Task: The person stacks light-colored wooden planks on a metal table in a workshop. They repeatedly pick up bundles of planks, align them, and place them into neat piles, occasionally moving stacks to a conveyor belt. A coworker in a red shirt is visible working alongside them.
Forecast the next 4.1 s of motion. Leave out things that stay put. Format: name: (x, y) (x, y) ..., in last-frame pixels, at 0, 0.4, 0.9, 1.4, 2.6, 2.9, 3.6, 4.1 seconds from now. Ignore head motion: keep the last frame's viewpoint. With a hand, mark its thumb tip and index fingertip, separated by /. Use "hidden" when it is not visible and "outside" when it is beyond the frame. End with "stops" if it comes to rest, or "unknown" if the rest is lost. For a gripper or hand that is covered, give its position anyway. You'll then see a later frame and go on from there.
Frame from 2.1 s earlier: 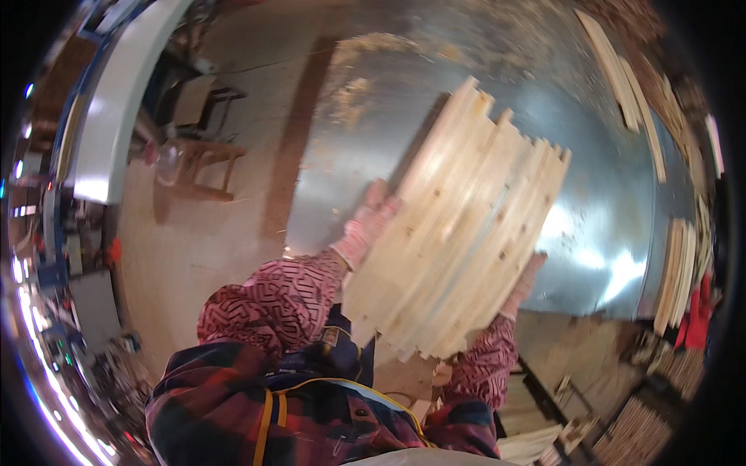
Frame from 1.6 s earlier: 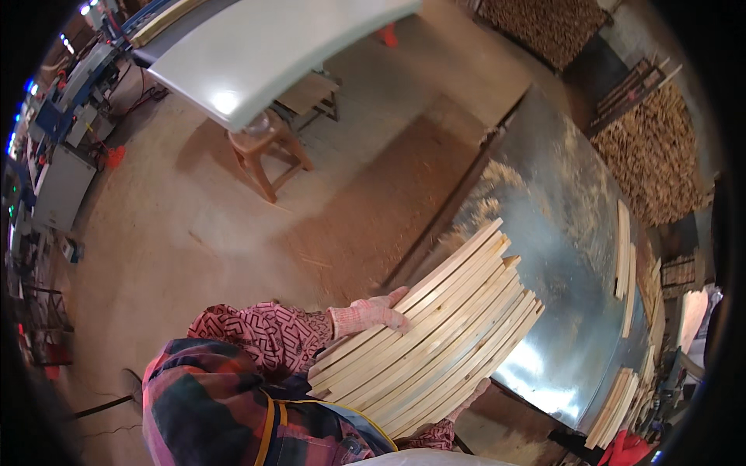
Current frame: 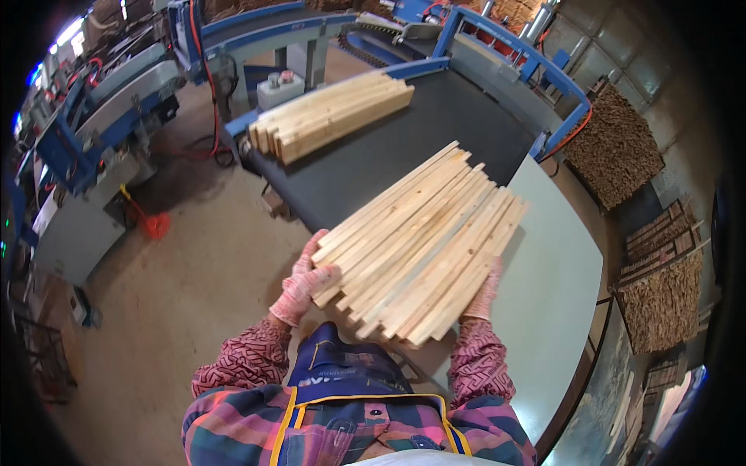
wide bundle of light wooden planks: (417, 247) (411, 212) (443, 235) (443, 235) hidden hidden hidden hidden
left hand: (330, 266)/(323, 231) (288, 227)/(292, 212) (344, 378)/(347, 376) (431, 463)/(429, 460) outside outside outside outside
right hand: (497, 253)/(475, 243) (459, 221)/(459, 220) (395, 419)/(397, 394) outside outside outside outside unknown

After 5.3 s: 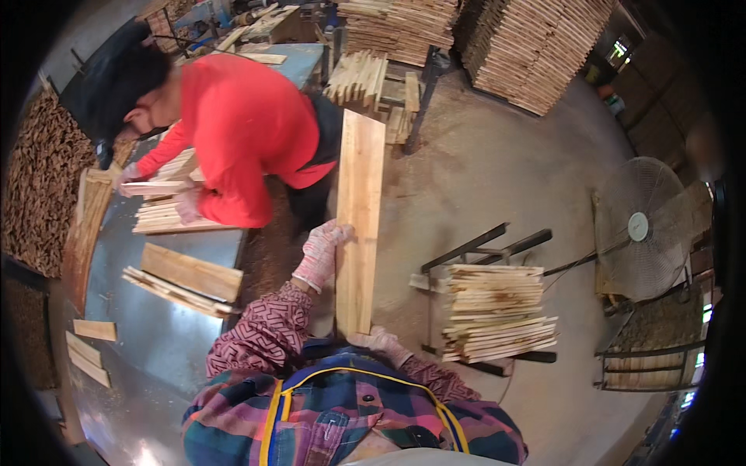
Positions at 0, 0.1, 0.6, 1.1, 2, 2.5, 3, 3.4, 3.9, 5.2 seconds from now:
single light wooden plank: (359, 221) (375, 212) (407, 153) (402, 98) (385, 92) hidden hidden hidden hidden hidden
small bundle of wooden planks: (183, 282) (183, 282) (183, 282) (183, 282) (183, 282) (183, 282) (183, 282) (183, 282) (168, 282) (173, 351)
left hand: (347, 228)/(352, 226) (368, 212)/(371, 212) (333, 238)/(333, 244) (333, 198)/(336, 204) (361, 168)/(362, 175) (381, 209)/(378, 213) (380, 283)/(378, 288) (377, 306)/(377, 311) (311, 382)/(317, 382) (187, 377)/(177, 383)
right hand: (351, 338)/(351, 332) (368, 325)/(378, 322) (409, 204)/(407, 212) (397, 122)/(398, 127) (382, 121)/(382, 123) (393, 160)/(393, 159) (360, 216)/(354, 219) (240, 310)/(226, 286) (149, 303)/(164, 300) (148, 342)/(166, 355)

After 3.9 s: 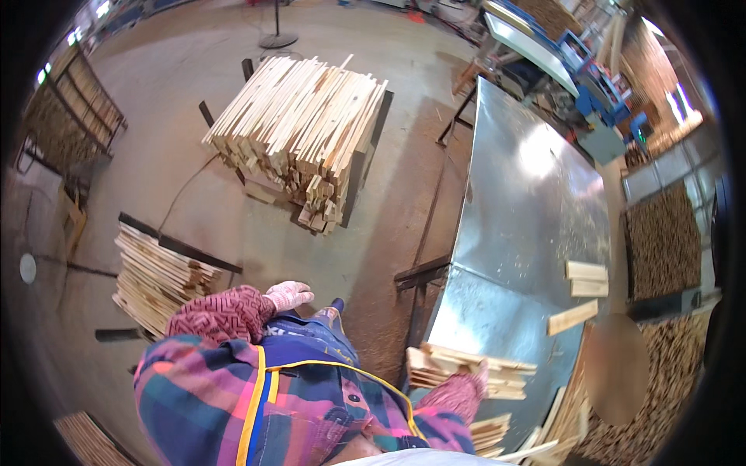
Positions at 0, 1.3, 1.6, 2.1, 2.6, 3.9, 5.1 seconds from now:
small bundle of wooden planks: (470, 373) (467, 295) (448, 127) (380, 89) hidden hidden hidden
wide bundle of light wooden planks: (490, 435) (490, 435) (490, 435) (490, 435) (490, 435) (465, 431) (456, 397)
left hand: (313, 299)/(311, 294) (435, 314)/(455, 292) (399, 190)/(404, 150) (365, 143)/(352, 111) (372, 138)/(362, 115) (458, 264)/(465, 248) (369, 385)/(367, 384)
right hand: (489, 354)/(474, 356) (483, 332)/(468, 314) (454, 198)/(456, 193) (420, 277)/(417, 278) (386, 249)/(389, 254) (460, 454)/(457, 462) (450, 433)/(431, 438)

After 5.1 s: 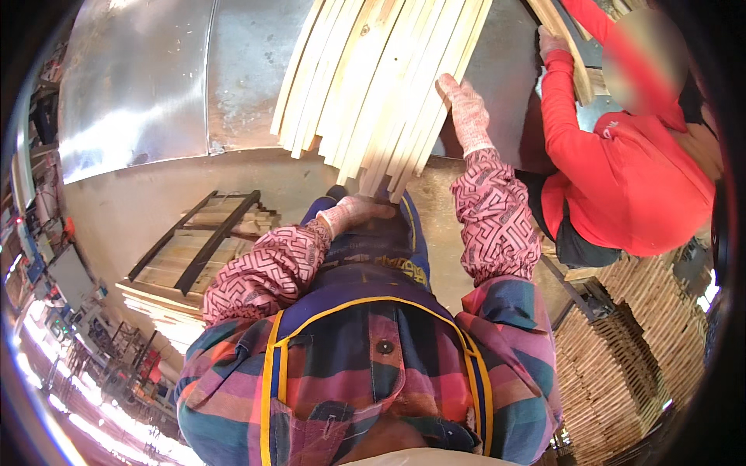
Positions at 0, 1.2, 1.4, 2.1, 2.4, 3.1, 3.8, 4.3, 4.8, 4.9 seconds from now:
wide bundle of light wooden planks: (379, 76) (380, 44) (382, 41) (399, 37) outside (355, 75) (365, 78) stops
single knotty wooden plank: hidden (235, 28) (227, 55) (250, 68) (250, 68) (250, 68) (266, 67) (267, 81) (288, 84) (251, 84)
left hand: (382, 211)/(386, 199) (220, 135)/(206, 103) (214, 120)/(202, 96) (333, 32)/(330, 28) unknown
right hand: (440, 76)/(456, 84) (422, 90)/(444, 93) (429, 78)/(449, 84) (454, 51)/(466, 59) outside (429, 123)/(442, 103) (451, 144)/(464, 131) (290, 123)/(328, 94) (266, 156)/(310, 89) (244, 157)/(286, 105)

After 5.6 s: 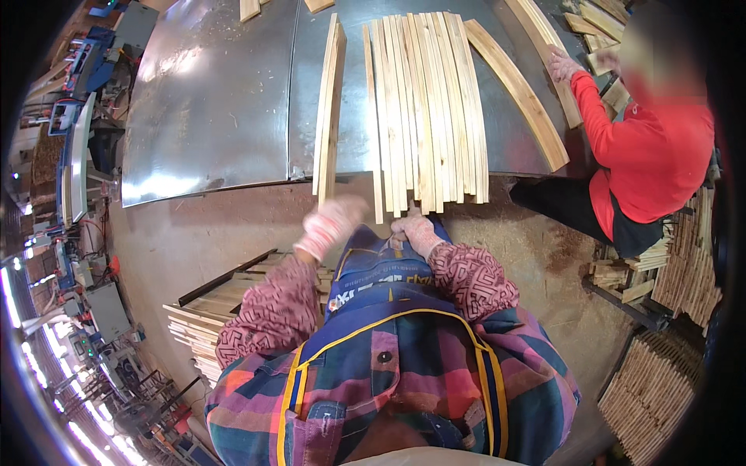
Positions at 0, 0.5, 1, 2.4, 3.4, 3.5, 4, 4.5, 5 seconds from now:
single knotty wooden plank: (324, 105) (324, 105) (323, 77) hidden hidden hidden hidden hidden hidden
small bundle of wooden planks: hidden hidden (404, 89) (319, 101) (273, 59) (251, 42) (243, 117) (223, 365) (218, 334)
single tan wooden plank: (520, 91) (520, 91) (520, 91) (502, 82) hidden hidden hidden hidden hidden
left hand: (359, 209)/(362, 206) (418, 245)/(408, 233) (337, 151)/(325, 123) (339, 159)/(303, 132) (309, 89)/(251, 85) (299, 86)/(231, 84) (306, 154)/(272, 149) (240, 368)/(243, 373) (235, 350)/(237, 354)
right hand: (397, 233)/(397, 224) (398, 99)/(399, 104) (414, 148)/(408, 116) (503, 93)/(499, 97) (397, 144)/(388, 147) (390, 151)/(381, 151) (356, 157)/(348, 149) (261, 303)/(263, 282) (272, 345)/(253, 320)

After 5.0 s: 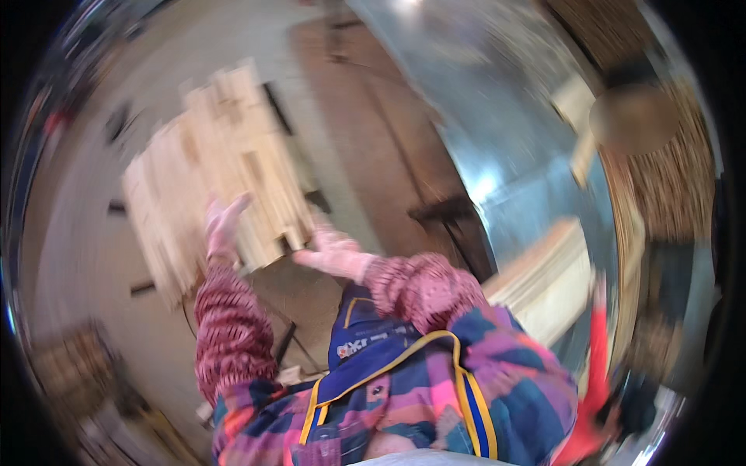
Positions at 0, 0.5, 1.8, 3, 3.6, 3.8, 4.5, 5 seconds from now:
wide bundle of light wooden planks: (542, 285) (542, 285) (542, 285) (528, 319) (527, 330) (537, 326) (572, 318) (551, 316)
wide knotty wooden plank: hidden hidden (553, 328) (552, 286) (510, 244) (414, 212) hidden hidden
left hand: (245, 195)/(224, 190) (329, 163)/(305, 134) (551, 347)/(560, 313) (574, 272)/(578, 264) (529, 232)/(519, 222) (435, 174)/(427, 160) (314, 207)/(295, 203) (536, 280)/(536, 262)
right hand: (298, 258)/(308, 213) (451, 266)/(455, 252) (505, 373)/(502, 371) (539, 356)/(532, 353) (534, 368)/(544, 362) (547, 349)/(555, 346) (566, 320)/(575, 317) (555, 365)/(557, 372)

